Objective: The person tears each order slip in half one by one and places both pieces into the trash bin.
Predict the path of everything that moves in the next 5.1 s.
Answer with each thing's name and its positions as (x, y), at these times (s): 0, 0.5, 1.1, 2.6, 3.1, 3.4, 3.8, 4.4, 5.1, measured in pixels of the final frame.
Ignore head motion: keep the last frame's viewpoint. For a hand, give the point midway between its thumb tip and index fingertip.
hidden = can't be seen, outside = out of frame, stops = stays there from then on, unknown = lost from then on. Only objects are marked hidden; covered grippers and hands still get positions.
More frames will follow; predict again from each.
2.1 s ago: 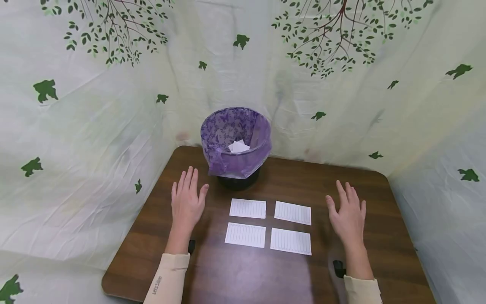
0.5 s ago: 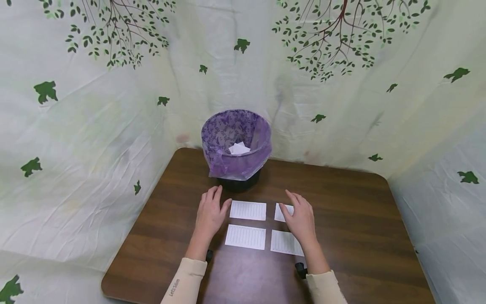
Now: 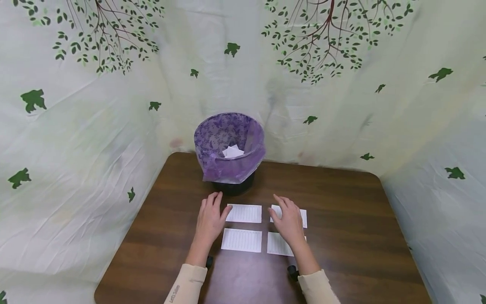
left hand: (219, 199) (223, 200) (228, 202) (236, 209) (237, 210) (237, 210) (237, 212) (238, 210) (242, 208)
right hand: (264, 202) (260, 203) (256, 203) (242, 210) (241, 210) (241, 212) (241, 210) (240, 212) (246, 209)

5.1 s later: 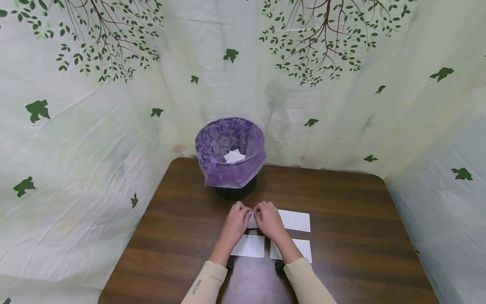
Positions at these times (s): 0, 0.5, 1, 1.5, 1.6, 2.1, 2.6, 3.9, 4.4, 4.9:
white lined order slip: (252, 220) (253, 216) (256, 213) (258, 210) (258, 210) (259, 208) (257, 207) (245, 202) (244, 192) (234, 159)
left hand: (244, 212) (245, 211) (249, 207) (252, 204) (253, 205) (252, 202) (249, 199) (235, 196) (236, 189) (226, 160)
right hand: (247, 212) (248, 210) (252, 206) (254, 206) (254, 206) (257, 203) (258, 203) (266, 204) (265, 189) (251, 159)

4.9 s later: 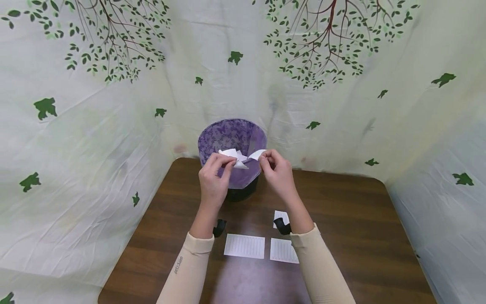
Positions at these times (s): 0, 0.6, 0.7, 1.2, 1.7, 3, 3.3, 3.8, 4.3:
left hand: (229, 161) (224, 154) (224, 154) (223, 153) (223, 154) (261, 181) (265, 189) (269, 200) (274, 207)
right hand: (254, 160) (243, 153) (243, 153) (239, 151) (238, 150) (278, 184) (284, 195) (286, 204) (291, 209)

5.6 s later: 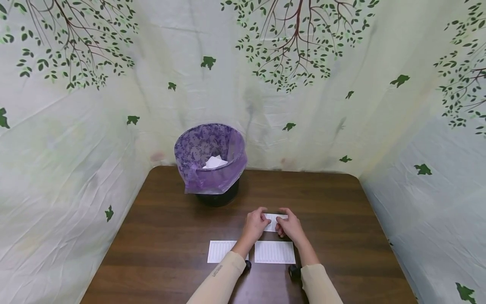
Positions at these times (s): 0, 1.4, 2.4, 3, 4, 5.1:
white lined order slip: (273, 223) (271, 222) (271, 225) (272, 225) (260, 212) (247, 203)
left hand: (262, 215) (263, 218) (263, 221) (262, 219) (256, 205) (246, 198)
right hand: (270, 214) (268, 219) (268, 221) (266, 220) (259, 207) (250, 201)

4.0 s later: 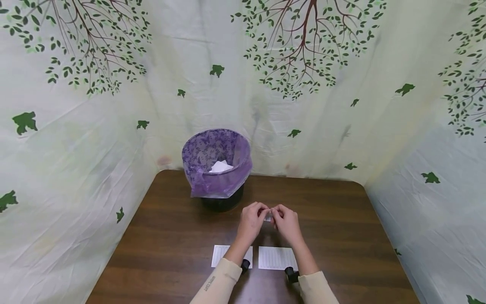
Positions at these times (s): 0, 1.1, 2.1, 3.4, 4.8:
white lined order slip: (269, 215) (260, 205) (261, 209) (263, 203) (282, 200)
left hand: (262, 210) (252, 203) (253, 206) (250, 206) (241, 205)
right hand: (264, 211) (256, 205) (260, 205) (271, 200) (282, 198)

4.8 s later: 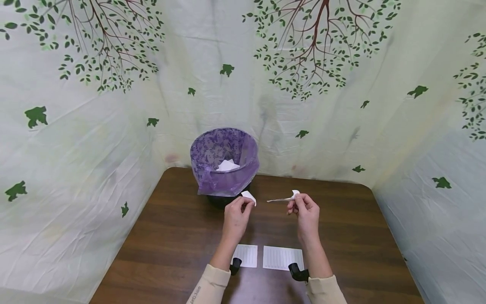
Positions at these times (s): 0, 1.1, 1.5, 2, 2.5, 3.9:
white lined order slip: (287, 198) (258, 165) (243, 162) (238, 161) (229, 165) hidden
left hand: (247, 202) (221, 177) (216, 170) (214, 167) (216, 163) (228, 192)
right hand: (288, 197) (259, 165) (246, 159) (236, 160) (231, 156) (253, 184)

